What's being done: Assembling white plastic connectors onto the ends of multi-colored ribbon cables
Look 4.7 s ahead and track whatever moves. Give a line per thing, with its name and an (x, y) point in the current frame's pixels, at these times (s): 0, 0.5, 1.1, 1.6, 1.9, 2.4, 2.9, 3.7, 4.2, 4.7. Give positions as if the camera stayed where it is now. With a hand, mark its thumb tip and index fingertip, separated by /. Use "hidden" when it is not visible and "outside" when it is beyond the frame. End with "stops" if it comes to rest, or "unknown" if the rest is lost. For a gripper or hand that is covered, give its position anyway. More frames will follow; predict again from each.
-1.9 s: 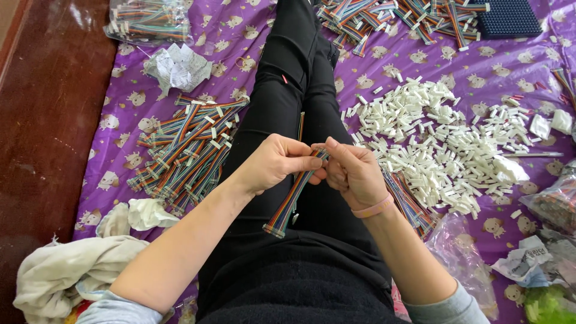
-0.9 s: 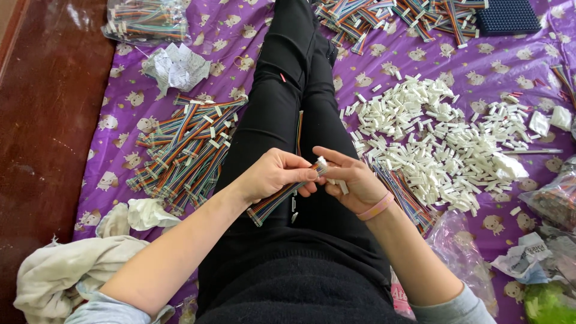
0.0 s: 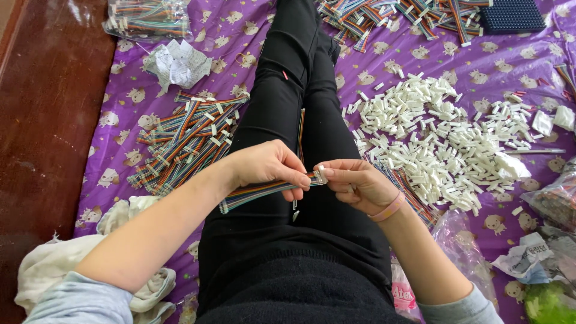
multi-colored ribbon cable: (270, 187) (267, 185) (266, 184) (267, 185) (268, 190) (270, 187) (282, 181) hidden hidden hidden
multi-colored ribbon cable: (301, 136) (301, 136) (301, 136) (301, 136) (301, 136) (301, 136) (301, 136) (300, 140) (313, 124) (310, 127)
left hand: (310, 188)/(309, 188) (309, 186)/(310, 186) (308, 186)/(308, 186) (307, 187)/(308, 187) (306, 186)/(308, 189) (307, 183)/(308, 189) (308, 182)/(311, 190) (260, 138)/(265, 130) (312, 154)/(320, 149) (316, 162)/(323, 158)
right hand: (325, 174)/(316, 168) (325, 175)/(317, 168) (324, 178)/(315, 167) (322, 177)/(316, 170) (318, 178)/(316, 170) (318, 178)/(318, 171) (314, 178)/(314, 173) (299, 169)/(306, 171) (315, 168)/(317, 177) (311, 177)/(309, 179)

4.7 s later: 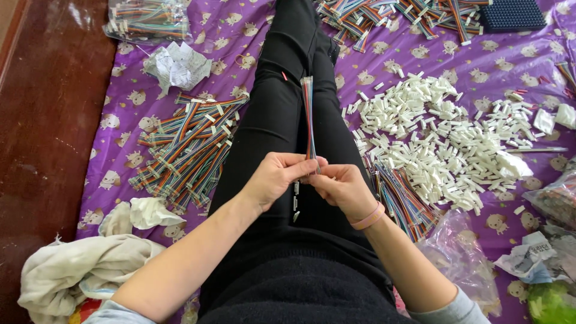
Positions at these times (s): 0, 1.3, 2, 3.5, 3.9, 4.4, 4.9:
multi-colored ribbon cable: (310, 128) (293, 191) (292, 192) (288, 190) (285, 185) (281, 195) (276, 197)
handful of white plastic connectors: hidden hidden hidden hidden (339, 173) (335, 187) (333, 195)
left hand: (316, 163)/(323, 159) (324, 169)/(323, 171) (326, 165)/(326, 171) (323, 163)/(325, 164) (316, 161)/(319, 162) (313, 183)/(316, 184) (312, 192)/(313, 194)
right hand: (311, 178)/(309, 180) (328, 145)/(316, 147) (326, 143)/(317, 147) (327, 146)/(315, 150) (337, 145)/(320, 139) (320, 177)/(312, 166) (314, 183)/(307, 171)

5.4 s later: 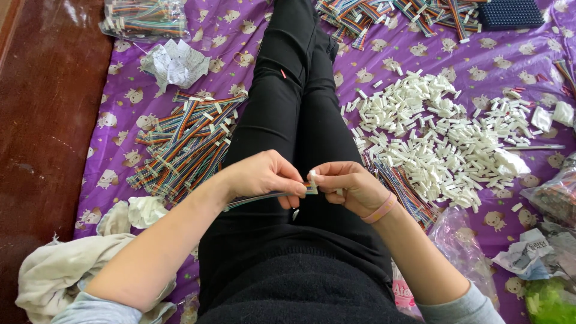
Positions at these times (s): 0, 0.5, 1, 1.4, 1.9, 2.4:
multi-colored ribbon cable: (267, 195) (265, 188) (264, 187) (262, 194) (269, 186) (277, 180)
handful of white plastic connectors: (339, 191) (341, 190) (339, 185) (339, 181) (338, 177) hidden

